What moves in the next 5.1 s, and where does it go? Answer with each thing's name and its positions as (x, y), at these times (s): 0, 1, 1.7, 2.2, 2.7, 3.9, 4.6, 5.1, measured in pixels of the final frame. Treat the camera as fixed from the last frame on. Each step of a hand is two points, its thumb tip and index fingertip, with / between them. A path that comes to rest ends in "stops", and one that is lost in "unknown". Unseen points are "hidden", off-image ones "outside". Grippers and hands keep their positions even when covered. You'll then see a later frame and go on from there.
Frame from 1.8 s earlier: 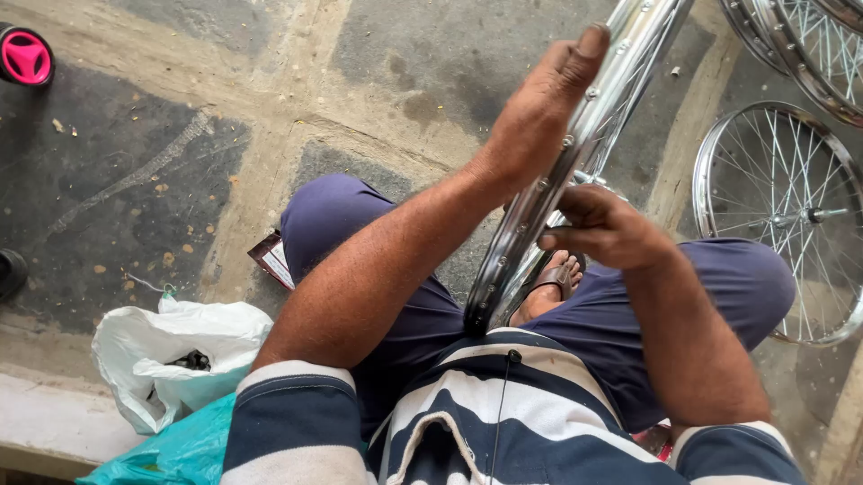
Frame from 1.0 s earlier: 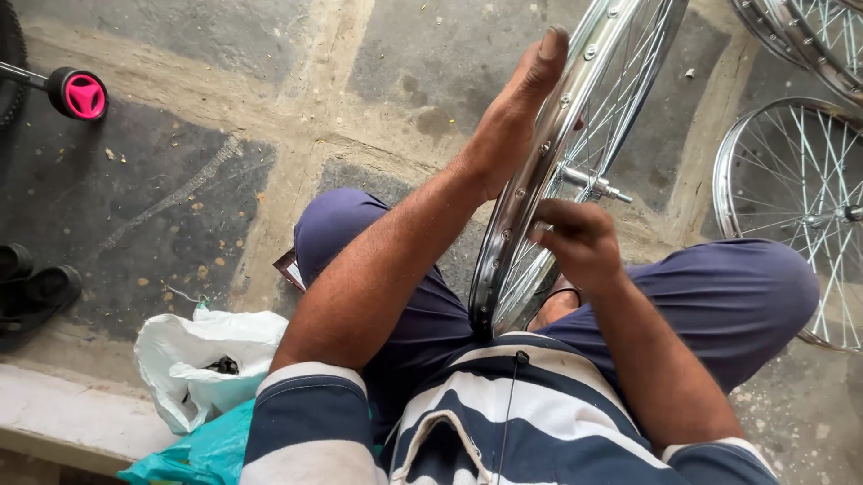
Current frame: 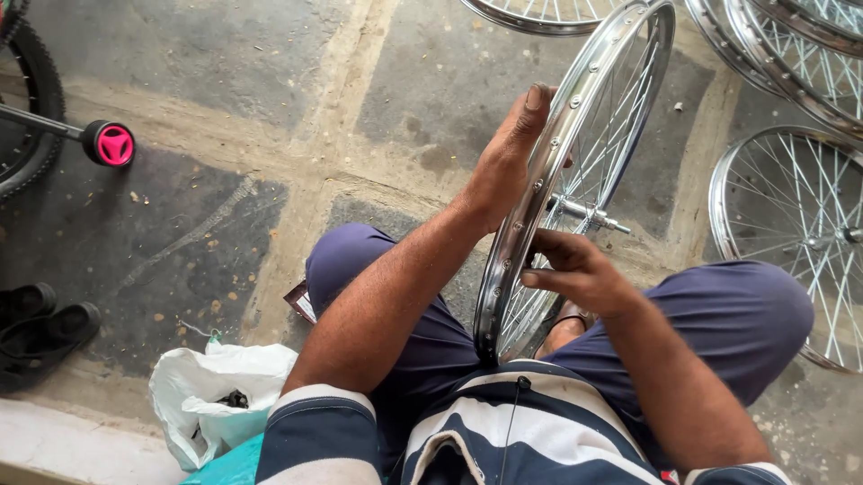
chrome spoked bicycle wheel: (569, 186) (574, 188) (557, 175) (556, 174) (557, 179) (579, 192) (565, 182) (554, 176)
small metal spoke key: hidden hidden (550, 267) hidden hidden (551, 266) (551, 247) (557, 253)
left hand: (530, 99)/(559, 95) (544, 101)/(576, 113) (541, 94)/(577, 87) (542, 91)/(577, 73) (544, 97)/(584, 97) (554, 86)/(580, 58) (541, 100)/(563, 67) (552, 86)/(581, 62)
right hand: (517, 288)/(500, 258) (527, 293)/(516, 250) (538, 251)/(552, 241) (530, 261)/(520, 238) (536, 276)/(527, 237) (554, 280)/(550, 260) (520, 235)/(515, 228) (523, 248)/(525, 218)

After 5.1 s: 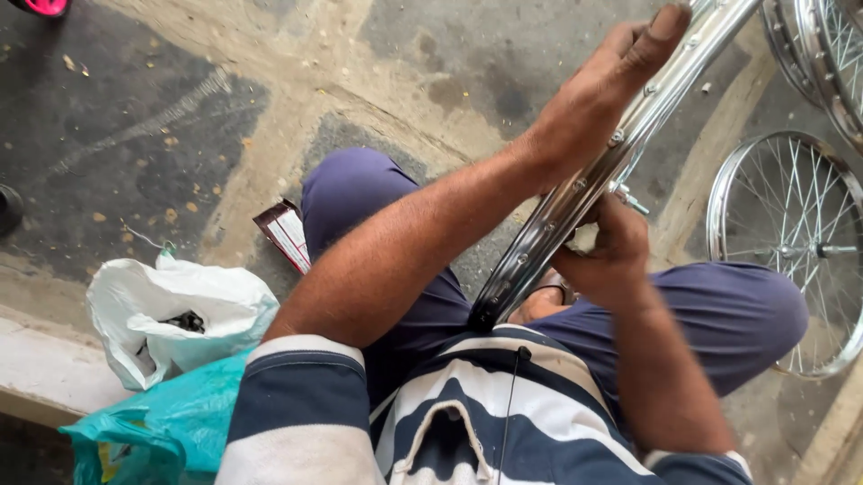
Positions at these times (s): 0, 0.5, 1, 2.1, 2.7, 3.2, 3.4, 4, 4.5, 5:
chrome spoked bicycle wheel: (604, 155) (604, 156) (611, 166) (582, 177) (583, 162) (590, 161) (598, 163) (604, 163) (606, 172) (609, 172)
small metal spoke key: (583, 238) hidden hidden (532, 243) (543, 239) (553, 236) (557, 234) (554, 235) (552, 236) (560, 239)
left hand: (650, 47)/(661, 29) (648, 50)/(667, 43) (623, 62)/(639, 70) (608, 45)/(636, 55) (629, 63)/(650, 42) (619, 65)/(622, 53) (624, 64)/(626, 70) (613, 59)/(624, 93) (611, 71)/(621, 107) (612, 75)/(618, 130)
right hand: (545, 227)/(557, 195) (571, 252)/(561, 222) (569, 255)/(558, 219) (531, 249)/(534, 231) (559, 235)/(561, 207) (568, 228)/(566, 209) (535, 241)/(547, 209) (534, 252)/(538, 225) (534, 251)/(530, 217) (517, 239)/(517, 222)

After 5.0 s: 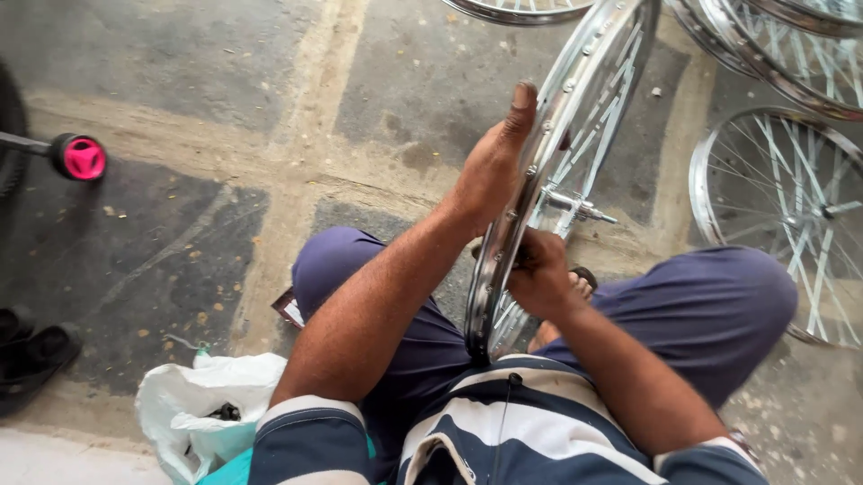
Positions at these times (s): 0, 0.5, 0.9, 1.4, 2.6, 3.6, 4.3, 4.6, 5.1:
chrome spoked bicycle wheel: (556, 182) (553, 178) (545, 174) (547, 167) (553, 180) (552, 173) (546, 179) (549, 180) (554, 180)
left hand: (518, 105)/(561, 142) (531, 99)/(556, 94) (526, 97)/(552, 87) (525, 96)/(549, 90) (526, 106)/(556, 110) (534, 93)/(561, 93) (508, 89)/(526, 58) (508, 91)/(523, 59) (505, 93)/(537, 79)
right hand: (508, 259)/(504, 244) (522, 276)/(511, 234) (532, 266)/(517, 234) (522, 246)/(519, 214) (523, 261)/(515, 233) (519, 256)/(516, 219) (531, 249)/(531, 234) (523, 258)/(525, 238) (500, 247)/(505, 221)

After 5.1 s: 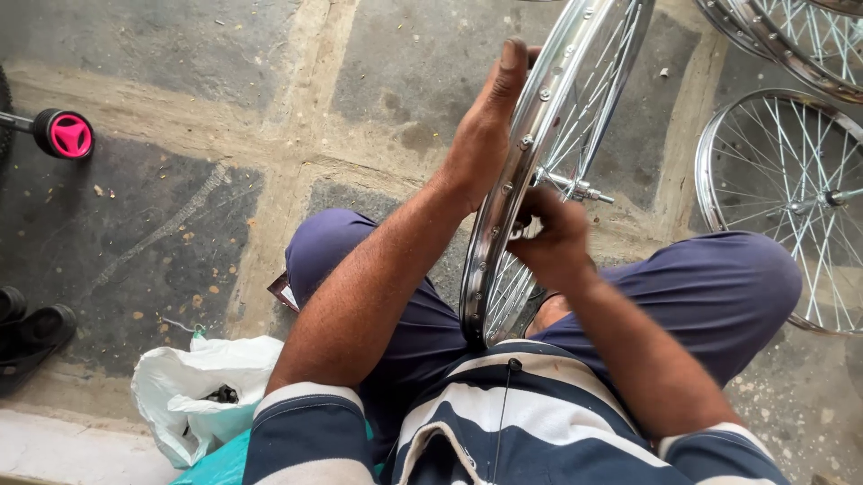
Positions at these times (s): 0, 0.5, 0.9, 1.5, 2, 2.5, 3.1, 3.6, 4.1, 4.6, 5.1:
chrome spoked bicycle wheel: (550, 164) (538, 153) (529, 156) (526, 157) (533, 162) (533, 152) (535, 154) (533, 154) (535, 150) (525, 159) (527, 153)
left hand: (502, 70)/(535, 56) (509, 61)/(539, 36) (505, 61)/(547, 51) (501, 63)/(542, 62) (491, 63)/(529, 56) (506, 60)/(547, 53) (516, 55)/(557, 64) (514, 55)/(555, 47) (516, 52)/(555, 48) (504, 38)/(535, 16) (501, 51)/(545, 54)
right hand: (492, 234)/(497, 206) (503, 229)/(508, 200) (505, 231)/(498, 211) (536, 235)/(523, 195) (507, 224)/(503, 202) (521, 220)/(520, 196) (495, 237)/(524, 229) (521, 226)/(525, 205) (510, 217)/(522, 188) (523, 227)/(524, 206) (528, 214)/(517, 195)

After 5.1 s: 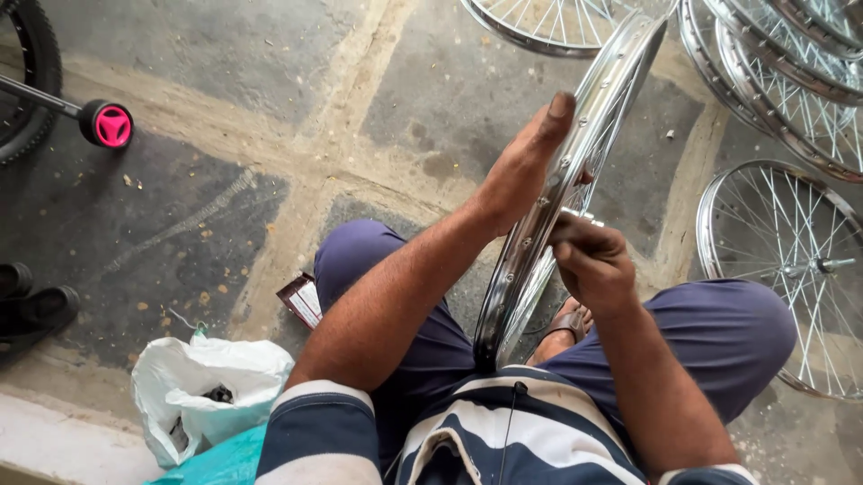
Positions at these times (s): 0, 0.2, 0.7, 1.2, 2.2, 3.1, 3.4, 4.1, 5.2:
chrome spoked bicycle wheel: (564, 195) (569, 202) (568, 205) (567, 200) (558, 194) (568, 200) (575, 204) (630, 239) (639, 248)
small metal spoke key: hidden hidden hidden hidden hidden hidden hidden (641, 239) (649, 263)
left hand: (556, 104)/(585, 110) (558, 114)/(583, 122) (556, 118)/(584, 128) (556, 116)/(580, 132) (560, 104)/(588, 132) (552, 114)/(579, 118) (547, 119)/(577, 134) (580, 316)/(563, 230) (598, 323)/(601, 227)
right hand: (553, 252)/(545, 233) (529, 250)/(533, 225) (526, 274)/(529, 241) (551, 271)/(544, 254) (531, 247)/(538, 226) (524, 267)/(525, 237) (531, 269)/(534, 228) (627, 256)/(636, 241) (629, 252)/(649, 221)

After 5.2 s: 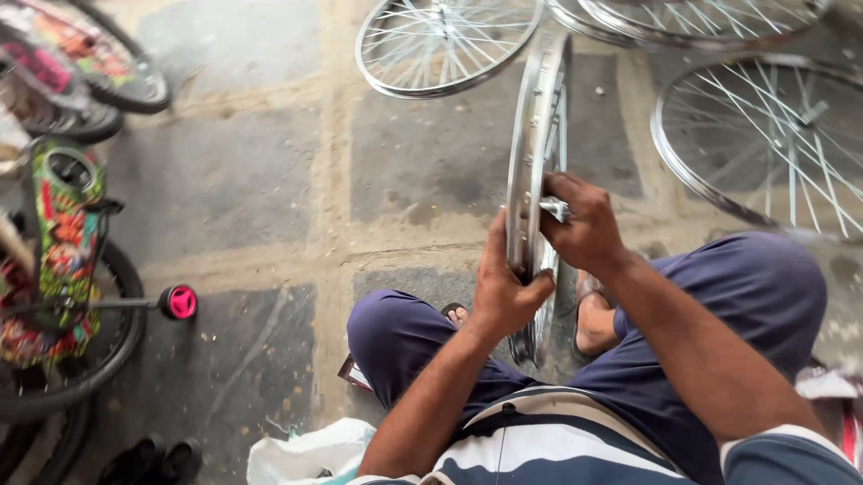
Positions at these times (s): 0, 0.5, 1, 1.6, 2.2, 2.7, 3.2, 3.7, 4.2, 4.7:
chrome spoked bicycle wheel: (539, 202) (537, 213) (527, 199) (535, 191) (551, 191) (544, 195) (548, 187) (544, 178) (542, 169) (541, 162)
small metal spoke key: (554, 209) (550, 198) (538, 209) (555, 217) (573, 226) (561, 226) (560, 218) (559, 211) (563, 219) (567, 226)
left hand: (543, 274)/(504, 202) (539, 268)/(491, 191) (513, 225)/(535, 221) (525, 222)/(550, 212) (542, 220)/(566, 209) (534, 222)/(561, 215) (538, 216)/(564, 212) (522, 317)/(498, 251) (529, 292)/(497, 205) (535, 290)/(491, 206)
right hand: (536, 209)/(533, 179) (528, 191)/(542, 180) (521, 238)/(519, 206) (532, 237)/(520, 206) (552, 242)/(541, 208) (539, 241)/(528, 207) (547, 236)/(535, 193) (541, 209)/(543, 186) (564, 231)/(560, 205) (528, 215)/(543, 198)

